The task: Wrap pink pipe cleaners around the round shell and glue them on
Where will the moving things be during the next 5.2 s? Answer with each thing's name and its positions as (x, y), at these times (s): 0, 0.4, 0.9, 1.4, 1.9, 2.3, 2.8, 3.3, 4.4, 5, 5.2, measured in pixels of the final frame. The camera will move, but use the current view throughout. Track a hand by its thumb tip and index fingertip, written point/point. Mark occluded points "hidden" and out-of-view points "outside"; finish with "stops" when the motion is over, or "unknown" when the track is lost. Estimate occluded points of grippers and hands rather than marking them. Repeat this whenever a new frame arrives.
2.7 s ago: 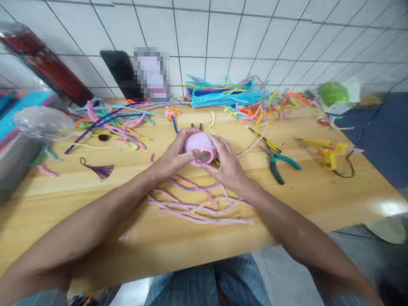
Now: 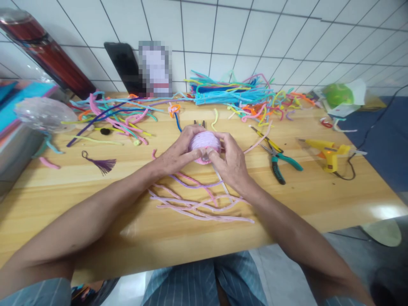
left hand: (205, 151)/(207, 132) (206, 155)/(208, 132) (209, 163)/(210, 132) (205, 156)/(209, 133) (206, 165)/(210, 132) (207, 164)/(210, 132) (206, 165)/(211, 132) (206, 159)/(212, 133) (205, 152)/(208, 133) stops
right hand: (208, 149)/(211, 136) (208, 149)/(212, 136) (209, 150)/(212, 136) (209, 149)/(212, 138) (210, 151)/(212, 137) (210, 150)/(213, 136) (210, 150)/(213, 136) (209, 149)/(212, 137) (207, 160)/(212, 135) (205, 160)/(211, 133) (203, 160)/(211, 133)

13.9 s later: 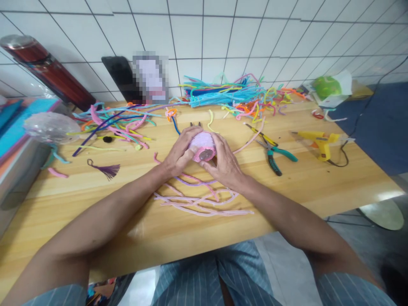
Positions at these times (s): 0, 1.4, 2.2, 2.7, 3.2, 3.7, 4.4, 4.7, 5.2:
left hand: (196, 149)/(204, 131) (199, 153)/(203, 129) (205, 154)/(199, 123) (202, 152)/(198, 124) (203, 153)/(200, 124) stops
right hand: (200, 161)/(209, 131) (203, 157)/(211, 130) (211, 146)/(214, 132) (210, 147)/(212, 132) (204, 140)/(208, 128) (204, 139)/(206, 130) (204, 141)/(207, 132) stops

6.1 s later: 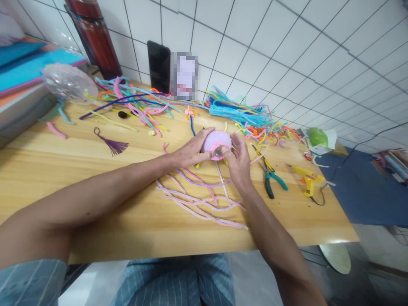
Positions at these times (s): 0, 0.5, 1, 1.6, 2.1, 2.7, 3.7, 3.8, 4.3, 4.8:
left hand: (214, 156)/(216, 129) (216, 161)/(215, 129) (217, 161)/(215, 129) (217, 159)/(215, 131) (216, 157)/(216, 132) (215, 156)/(217, 132) (218, 157)/(217, 132) (218, 157)/(216, 131) (220, 165)/(217, 132) (219, 165)/(217, 131)
right hand: (224, 147)/(231, 134) (225, 147)/(227, 137) (230, 145)/(230, 136) (237, 144)/(230, 140) unknown

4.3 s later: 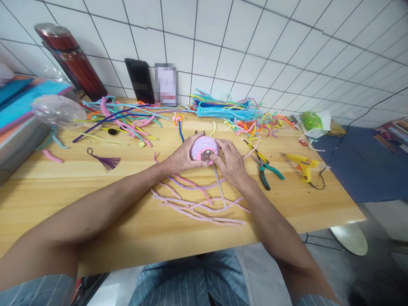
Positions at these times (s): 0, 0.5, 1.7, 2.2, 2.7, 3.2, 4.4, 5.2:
left hand: (209, 164)/(204, 133) (209, 165)/(203, 132) (197, 141)/(200, 131) (195, 141)/(199, 133) (198, 148)/(199, 135) (200, 143)/(203, 139) (199, 142)/(203, 138) (175, 118)/(182, 121)
right hand: (211, 153)/(213, 138) (212, 152)/(212, 137) (219, 149)/(223, 132) (240, 136)/(234, 136) (220, 147)/(220, 141) (214, 150)/(213, 144) (212, 178)/(216, 186) (236, 152)/(235, 157)

